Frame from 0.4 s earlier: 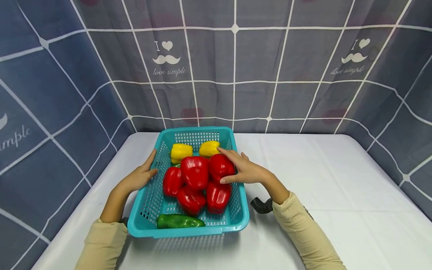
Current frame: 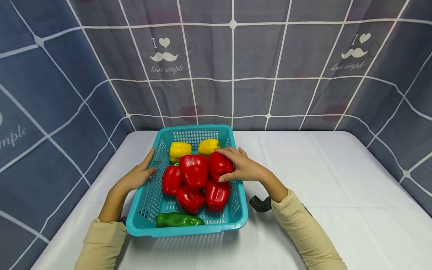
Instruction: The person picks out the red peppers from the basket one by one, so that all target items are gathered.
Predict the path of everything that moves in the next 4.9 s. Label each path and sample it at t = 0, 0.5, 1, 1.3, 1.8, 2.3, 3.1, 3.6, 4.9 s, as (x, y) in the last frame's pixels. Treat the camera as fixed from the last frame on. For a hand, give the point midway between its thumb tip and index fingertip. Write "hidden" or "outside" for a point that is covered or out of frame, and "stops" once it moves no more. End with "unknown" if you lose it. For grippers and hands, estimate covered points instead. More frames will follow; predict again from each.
red bell pepper: (220, 166) (223, 158) (234, 149) (241, 145) (251, 141) (253, 143) (250, 149) (250, 154) (251, 156)
right hand: (215, 166) (219, 158) (229, 148) (236, 145) (246, 140) (248, 141) (246, 148) (246, 153) (246, 155)

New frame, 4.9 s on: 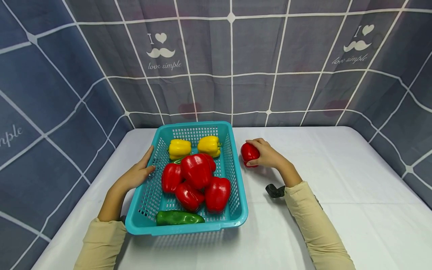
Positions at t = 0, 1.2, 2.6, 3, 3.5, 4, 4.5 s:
right hand: (246, 152) (246, 153) (242, 150) (238, 149) (229, 150) (217, 158) (204, 168)

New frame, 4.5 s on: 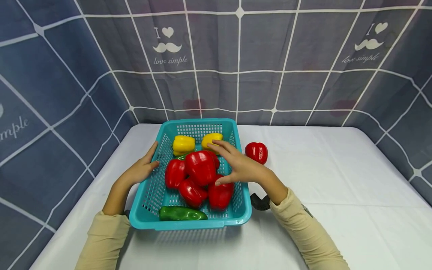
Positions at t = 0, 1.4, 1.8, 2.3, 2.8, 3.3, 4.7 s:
red bell pepper: (200, 168) (201, 170) (201, 169) (205, 165) (212, 158) (224, 149) (256, 138)
right hand: (209, 165) (200, 172) (200, 172) (204, 166) (211, 160) (223, 151) (257, 138)

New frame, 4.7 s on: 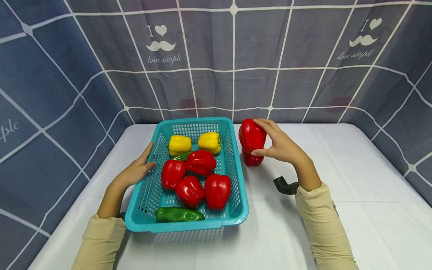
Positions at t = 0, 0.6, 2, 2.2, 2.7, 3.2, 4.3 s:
red bell pepper: (252, 137) (267, 133) (280, 145) (279, 147) (279, 149) (281, 150) (283, 152)
right hand: (252, 137) (265, 135) (279, 145) (278, 147) (279, 148) (282, 149) (260, 145)

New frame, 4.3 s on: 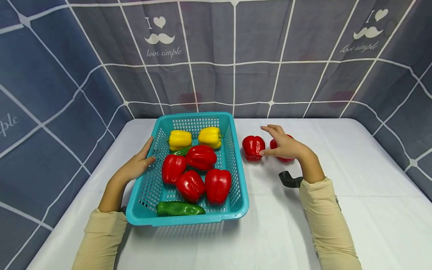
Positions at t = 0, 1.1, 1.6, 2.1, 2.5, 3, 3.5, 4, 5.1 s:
red bell pepper: (218, 186) (218, 186) (218, 186) (215, 187) (215, 186) (214, 185) (214, 177) (230, 153) (280, 142)
right hand: (260, 140) (207, 171) (205, 178) (208, 185) (210, 188) (208, 187) (208, 179) (227, 154) (278, 140)

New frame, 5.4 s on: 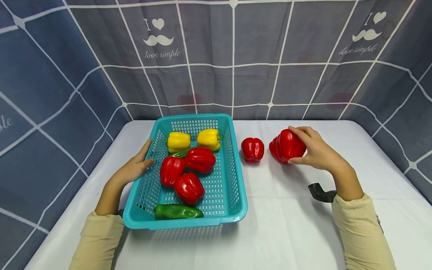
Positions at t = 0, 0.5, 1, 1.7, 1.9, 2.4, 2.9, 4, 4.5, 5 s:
red bell pepper: (292, 146) (309, 146) (314, 145) (315, 147) (314, 148) (313, 151) stops
right hand: (290, 145) (309, 145) (314, 144) (315, 146) (316, 147) (313, 150) (312, 149) (297, 134) (262, 123) (205, 136)

